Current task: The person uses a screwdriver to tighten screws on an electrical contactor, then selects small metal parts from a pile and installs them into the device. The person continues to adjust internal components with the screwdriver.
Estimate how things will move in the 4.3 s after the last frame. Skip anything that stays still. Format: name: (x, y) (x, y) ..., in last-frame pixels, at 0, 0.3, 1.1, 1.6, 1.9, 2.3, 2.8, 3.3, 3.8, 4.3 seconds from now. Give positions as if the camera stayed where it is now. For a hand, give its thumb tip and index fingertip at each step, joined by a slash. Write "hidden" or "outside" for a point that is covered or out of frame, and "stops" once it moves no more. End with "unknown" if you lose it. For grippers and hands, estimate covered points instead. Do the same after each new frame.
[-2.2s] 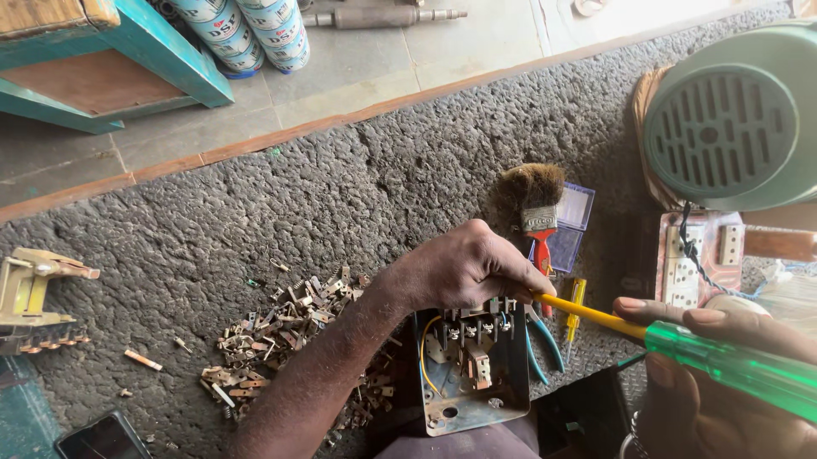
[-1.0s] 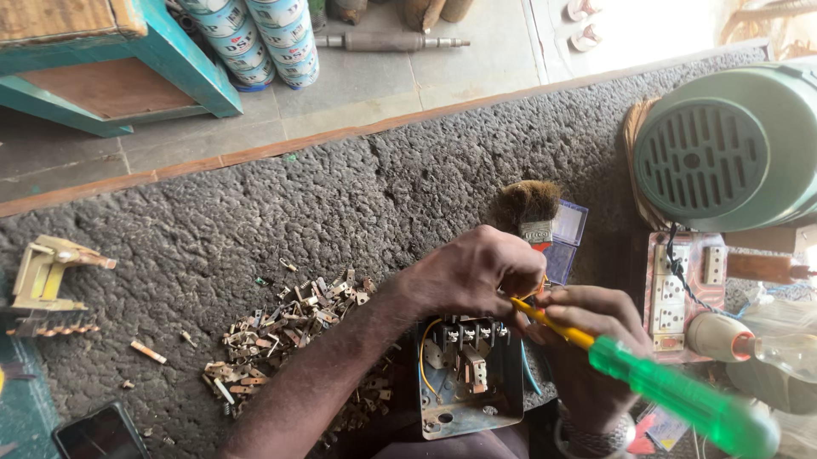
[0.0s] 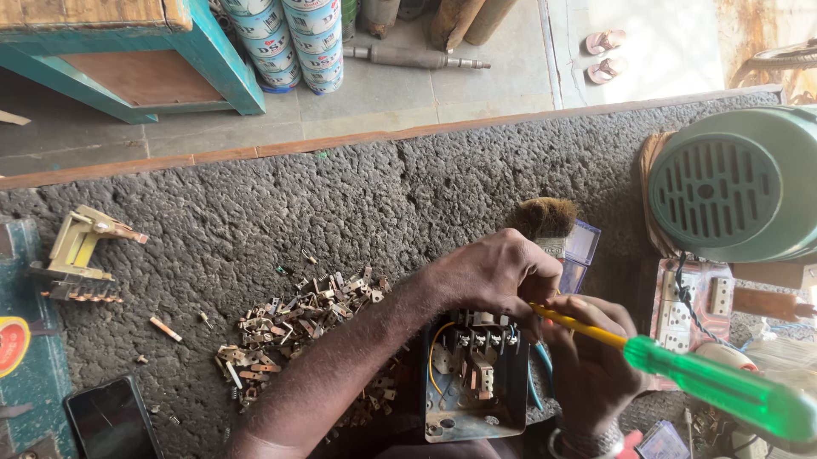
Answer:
green-handled screwdriver with yellow shaft: (627, 346) (641, 333) (639, 339) (648, 326) (661, 336) (715, 359) (621, 329) (616, 345) (603, 348) (602, 347)
left hand: (539, 327)/(539, 302) (508, 293)/(524, 293) (488, 298)/(495, 298) (497, 301)/(500, 295) (500, 297)/(504, 295) (481, 222)/(477, 228) (500, 301)/(517, 290) (499, 309)/(518, 300) stops
right hand: (545, 321)/(573, 303) (567, 314)/(588, 294) (559, 312)/(583, 294) (575, 313)/(597, 288) (582, 313)/(600, 296) (619, 305)/(645, 299) (547, 306)/(569, 290) (543, 323)/(562, 297) (554, 335)/(551, 301) (538, 324)/(554, 295)

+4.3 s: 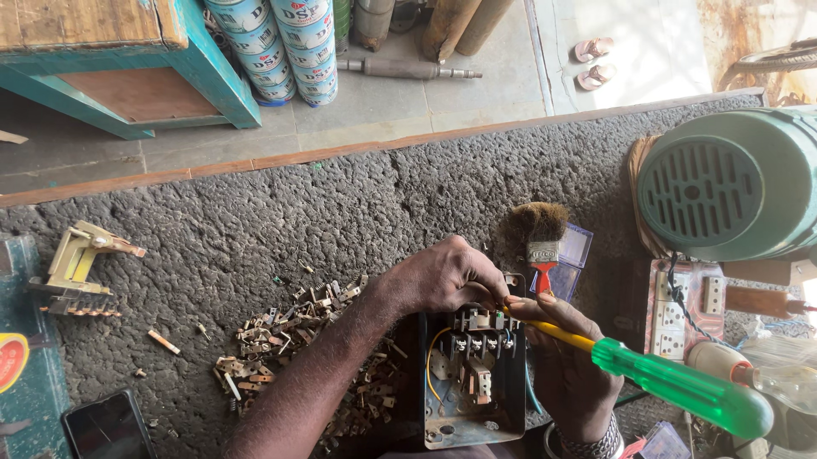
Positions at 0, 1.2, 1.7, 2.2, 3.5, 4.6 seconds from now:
green-handled screwdriver with yellow shaft: (595, 348) (569, 335) (593, 333) (566, 341) (578, 333) (784, 387)
left hand: (497, 309)/(511, 302) (496, 311)/(514, 307) (533, 309)/(544, 321) (526, 329)/(550, 333) (516, 320)/(537, 316) (476, 252)/(479, 246)
right hand: (532, 327)/(547, 297) (724, 434)/(645, 409) (746, 404)/(653, 392) outside/(707, 454) (538, 327)/(553, 307) (714, 359)/(725, 341)

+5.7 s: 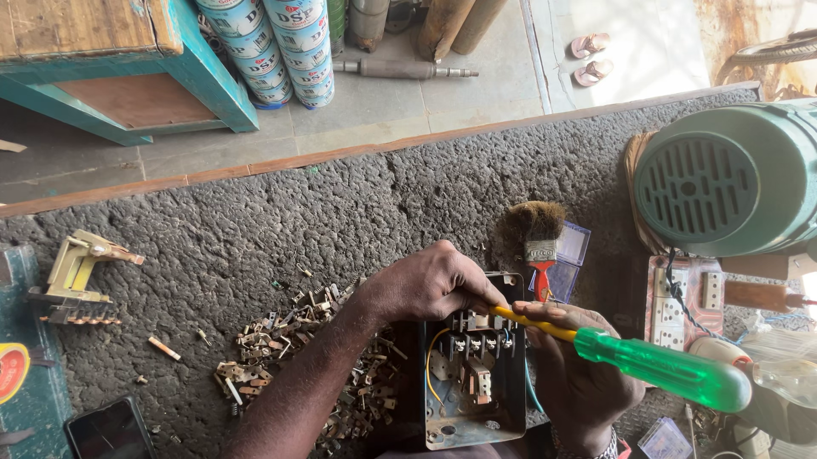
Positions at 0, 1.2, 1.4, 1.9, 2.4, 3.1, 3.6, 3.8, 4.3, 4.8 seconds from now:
green-handled screwdriver with yellow shaft: (577, 338) (549, 356) (548, 355) (537, 340) (504, 341) (513, 332) (527, 324) (527, 327) (533, 322) (561, 326)
left hand: (481, 311)/(507, 303) (474, 317)/(501, 312) (472, 316)/(500, 311) (471, 314)/(508, 312) (478, 324)/(511, 320) (491, 320)/(499, 315) (502, 323)/(477, 306) (508, 326)/(482, 306) (490, 311)/(488, 300) (497, 323)/(510, 305)
right hand: (539, 320)/(555, 309) (514, 336)/(532, 319) (507, 337)/(524, 320) (498, 331)/(519, 300) (698, 437)/(590, 415) (729, 404)/(609, 409) (552, 332)/(543, 326) (480, 322)/(489, 299) (554, 310)/(529, 298) (536, 320)/(552, 307)

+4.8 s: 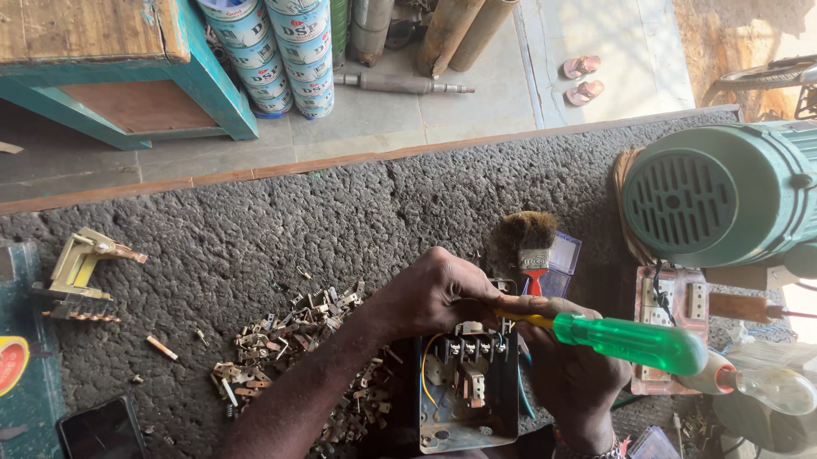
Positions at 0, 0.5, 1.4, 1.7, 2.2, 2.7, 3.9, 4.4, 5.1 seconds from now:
green-handled screwdriver with yellow shaft: (554, 325) (544, 330) (531, 329) (547, 329) (563, 323) (658, 292) (581, 296) stops
black metal box with electrical contactor: (467, 370) (467, 370) (467, 370) (467, 370) (467, 370) (467, 370) (479, 332) (493, 319) (486, 333)
left hand: (492, 324)/(505, 306) (487, 327)/(497, 311) (489, 337)/(477, 310) (462, 306)/(467, 298) (448, 304)/(449, 306) (461, 244)/(459, 250) (325, 398)/(321, 390) (389, 411)/(374, 391) (327, 371)/(318, 371)
right hand: (529, 320)/(545, 308) (520, 328)/(525, 306) (484, 328)/(498, 293) (510, 325)/(517, 292) (517, 316)/(530, 277) (631, 308)/(649, 286) (472, 423)/(462, 408) (503, 399)/(496, 383) (422, 446)/(398, 423)

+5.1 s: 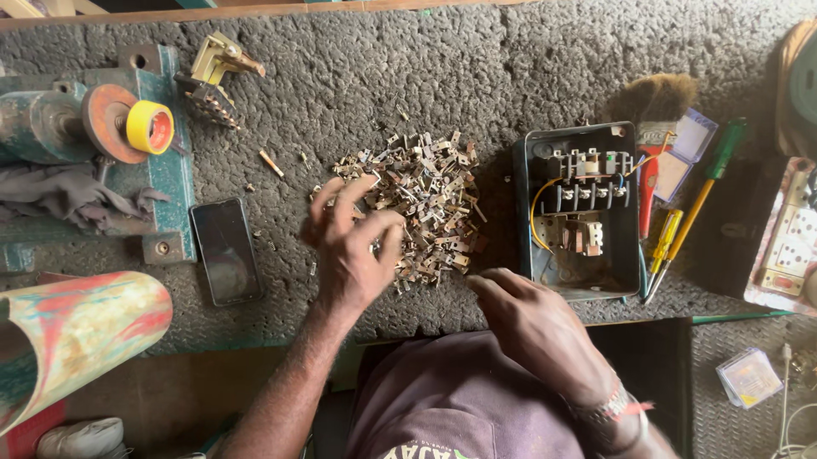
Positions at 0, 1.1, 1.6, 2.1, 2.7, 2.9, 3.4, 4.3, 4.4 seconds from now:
left hand: (405, 231)/(396, 230) (385, 263)/(375, 250) (398, 269)/(390, 263) (409, 280)/(406, 262) (374, 241)/(363, 225) (374, 230)/(362, 209) (390, 215)/(370, 210) (382, 220)/(367, 216) (376, 221)/(362, 216)
right hand: (491, 306)/(471, 281) (431, 246)/(410, 230) (431, 253)/(415, 228) (432, 258)/(418, 229) (398, 237)/(382, 206) (413, 241)/(397, 226) (438, 272)/(429, 253) (424, 247)/(406, 205) (426, 252)/(405, 214)

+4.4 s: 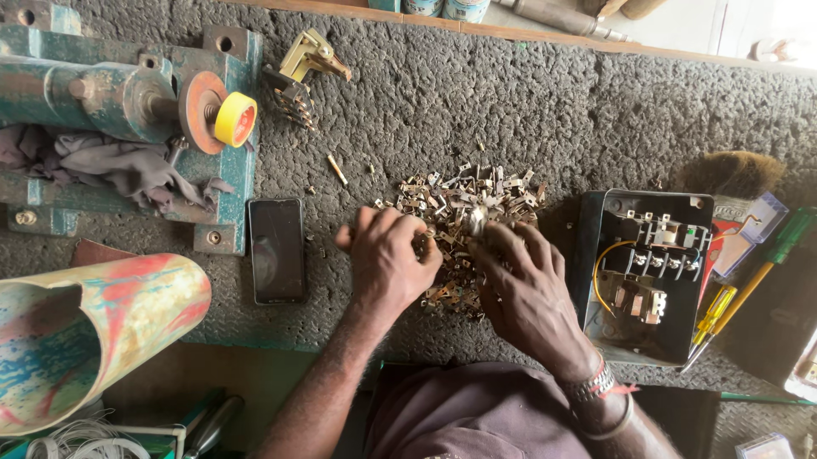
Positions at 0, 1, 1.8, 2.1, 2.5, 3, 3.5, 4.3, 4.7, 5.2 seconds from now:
small metal contact piece: hidden (396, 208) (475, 236) (486, 233) (456, 231) (506, 228) (541, 233) (532, 235) (527, 234) (524, 238)
left hand: (431, 243)/(418, 236) (397, 213)/(392, 203) (467, 239)/(472, 229) (478, 241)/(488, 232) (455, 241)/(459, 224) (490, 230)/(505, 213) (529, 239)/(527, 232) (514, 241)/(518, 238) (508, 240)/(514, 238) (503, 239)/(509, 246)
right hand: (483, 285)/(470, 244) (469, 248)/(483, 187) (467, 328)/(450, 295) (525, 256)/(527, 222) (497, 226)/(504, 218) (512, 242)/(520, 224) (552, 244)/(551, 236) (546, 237)/(535, 243) (544, 251)/(543, 236) (528, 253)/(535, 241)

